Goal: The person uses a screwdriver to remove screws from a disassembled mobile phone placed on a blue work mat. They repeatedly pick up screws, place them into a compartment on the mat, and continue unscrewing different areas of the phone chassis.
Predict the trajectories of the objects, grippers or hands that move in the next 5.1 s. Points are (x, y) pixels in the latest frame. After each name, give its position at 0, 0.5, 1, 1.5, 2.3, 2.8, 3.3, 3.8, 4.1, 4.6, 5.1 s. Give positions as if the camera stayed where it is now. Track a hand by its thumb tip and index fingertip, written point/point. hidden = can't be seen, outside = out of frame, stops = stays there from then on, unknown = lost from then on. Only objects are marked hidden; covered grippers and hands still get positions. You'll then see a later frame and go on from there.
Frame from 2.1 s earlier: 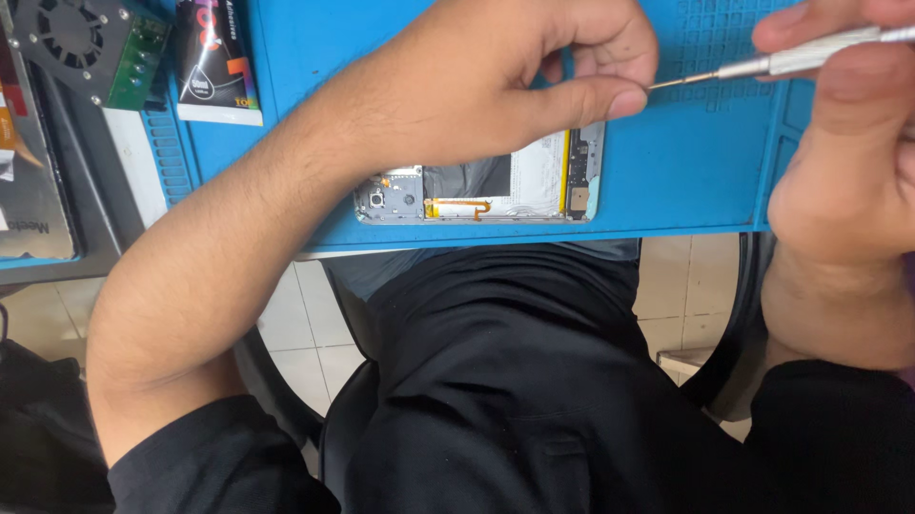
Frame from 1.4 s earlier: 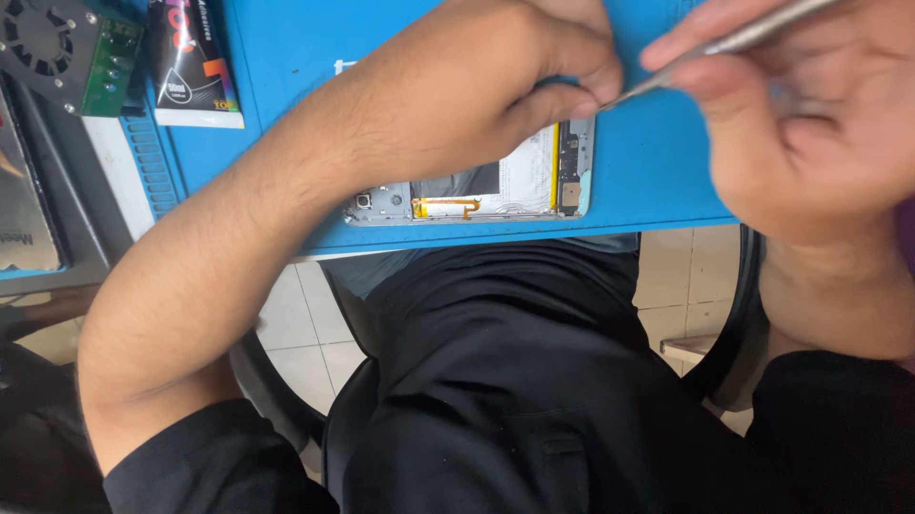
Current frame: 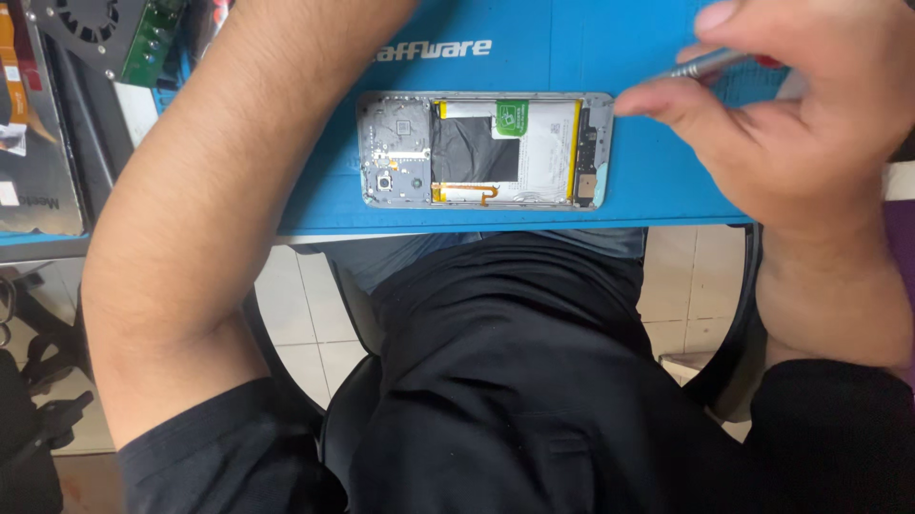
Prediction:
silver screwdriver with red cap: (708, 63) (707, 36) (824, 13) (831, 17) (824, 12) (782, 34) (711, 56) (679, 91) (673, 87) (688, 93) (681, 100)
right hand: (636, 87)/(705, 17) (671, 74)/(718, 8) (722, 55)/outside (717, 60)/outside (709, 71)/(784, 5) (674, 90)/(734, 28) (652, 100)/(712, 13) (643, 117)/(697, 30) (663, 101)/(704, 36) (655, 104)/(704, 43) (675, 94)/(695, 52)

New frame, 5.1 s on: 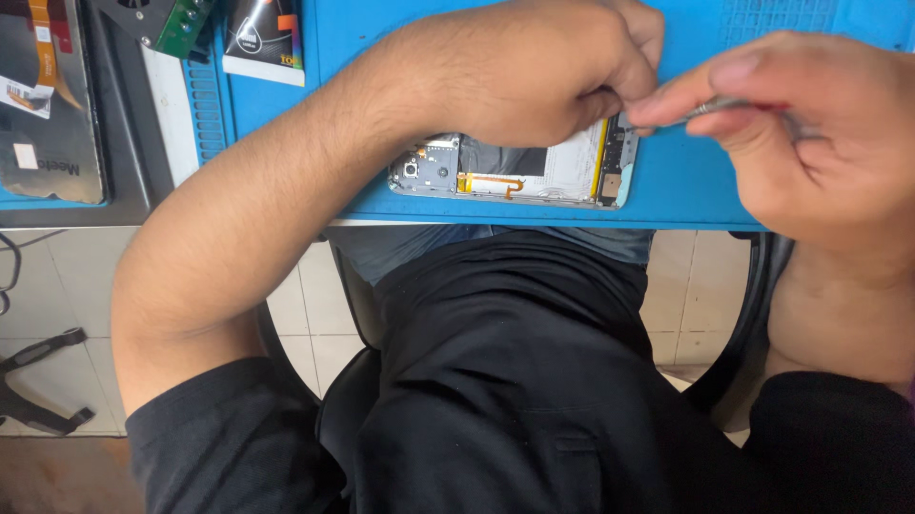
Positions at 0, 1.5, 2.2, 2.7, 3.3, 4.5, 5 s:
silver screwdriver with red cap: (711, 107) (698, 123) (719, 95) (804, 115) (899, 93) (898, 64) (893, 82)
opened phone chassis: (512, 157) (517, 162) (513, 165) (511, 147) (521, 157) (506, 154) (514, 186)
left hand: (610, 108)/(642, 123) (637, 119)/(645, 96) (608, 141)/(628, 117) (631, 125)/(625, 114) (627, 133)/(628, 126) (584, 143)/(614, 116) (598, 114)/(620, 89)
right hand: (703, 101)/(729, 61) (645, 138)/(699, 83) (689, 124)/(737, 62) (708, 117)/(727, 87) (789, 60)/(813, 33) (840, 49)/(852, 58) (762, 85)/(807, 14)

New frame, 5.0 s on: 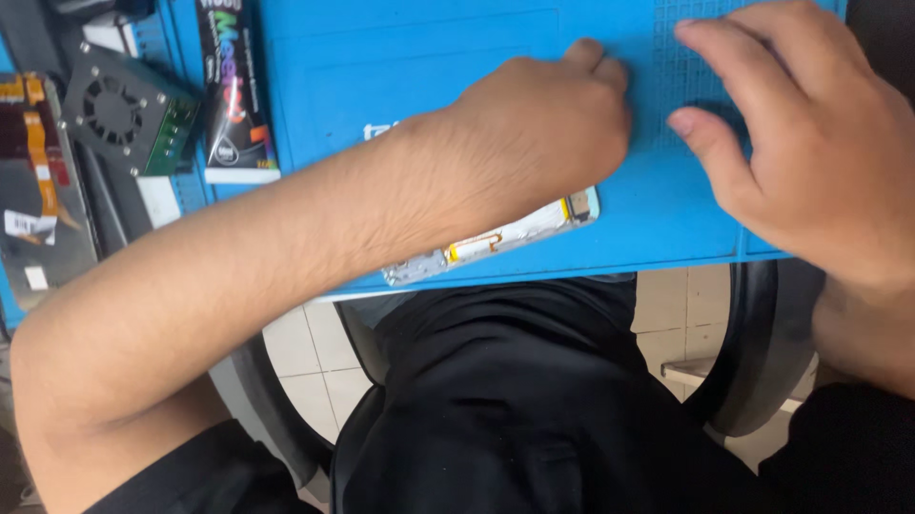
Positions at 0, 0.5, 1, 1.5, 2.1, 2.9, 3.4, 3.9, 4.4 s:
silver screwdriver with red cap: (839, 85) (831, 106) (643, 153) (622, 181) (642, 179) (643, 122) (661, 118) (681, 112) (681, 112)
opened phone chassis: (483, 221) (474, 225) (473, 233) (471, 229) (473, 233) (497, 226) (468, 243) (432, 212) (456, 231)
left hand: (557, 144)/(576, 117) (532, 168)/(556, 166) (519, 169)/(555, 161) (520, 171)/(558, 164) (537, 166)/(568, 162) (540, 179)/(572, 134) (549, 193)/(566, 156) (545, 195)/(571, 155) (376, 68)/(370, 27)
right hand: (712, 102)/(743, 36) (721, 128)/(703, 109) (630, 186)/(661, 128) (604, 254)/(610, 230) (623, 254)/(631, 231) (628, 148)/(609, 76) (579, 266)/(587, 89) (569, 257)/(573, 76) (593, 138)/(577, 16)

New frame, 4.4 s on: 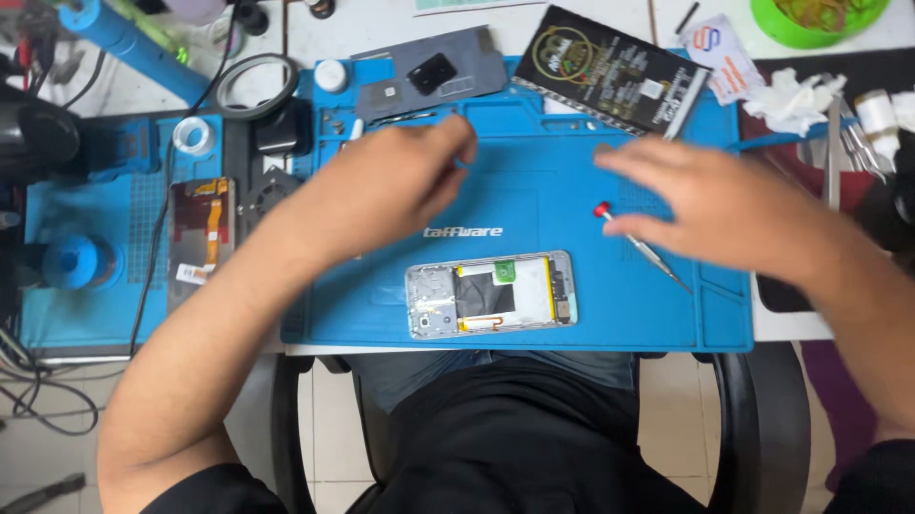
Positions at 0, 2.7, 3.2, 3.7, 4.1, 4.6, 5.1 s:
silver screwdriver with red cap: (643, 248) (643, 248) (643, 248) (712, 230) (653, 163) (615, 106) (654, 127)
left hand: (459, 179)/(460, 157) (420, 74)/(418, 66) (416, 83)/(414, 72) (491, 134)/(503, 130) (494, 132)/(500, 128) (512, 175)/(512, 166) (558, 201)/(552, 180)

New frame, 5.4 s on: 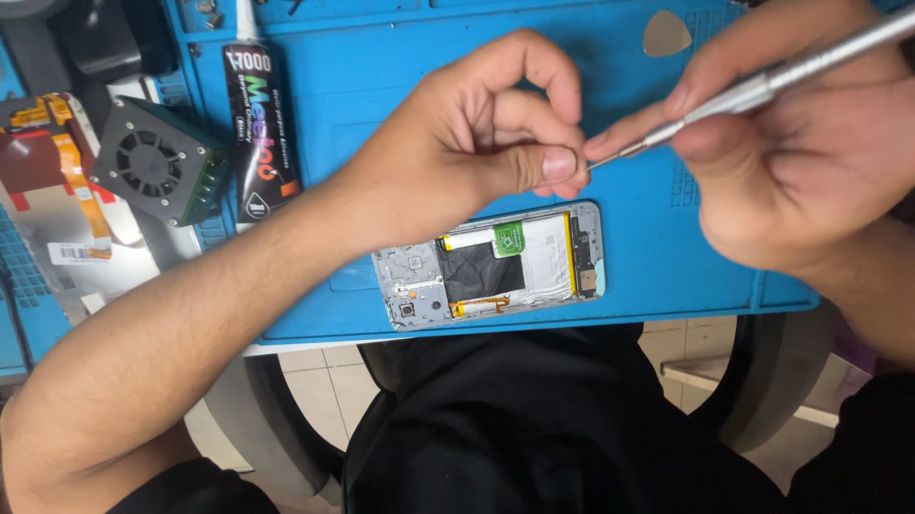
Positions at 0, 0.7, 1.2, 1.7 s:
silver screwdriver with red cap: (772, 80) (770, 105) (785, 125) (775, 139)
left hand: (568, 163)/(558, 130) (564, 157)/(559, 129) (559, 147)/(557, 121) (555, 142)/(560, 117)
right hand: (682, 127)/(683, 100) (678, 143)/(794, 47) (643, 170)/(667, 121) (631, 173)/(653, 133)

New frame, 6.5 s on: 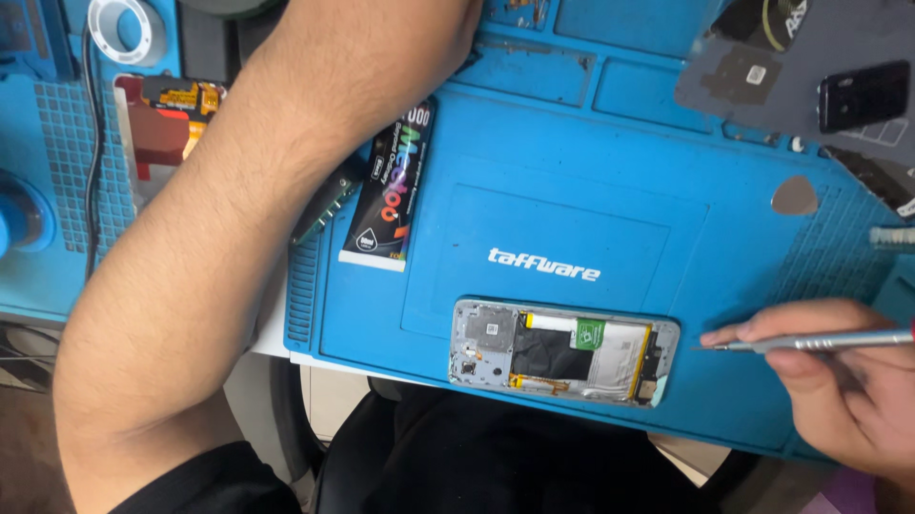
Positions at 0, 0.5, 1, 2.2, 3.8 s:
silver screwdriver with red cap: (836, 340) (822, 340) (816, 344) (801, 347) (800, 353)
right hand: (773, 350)/(755, 327) (760, 353)/(743, 334) (759, 357)/(746, 339) (758, 368)/(739, 351) (754, 372)/(742, 351)

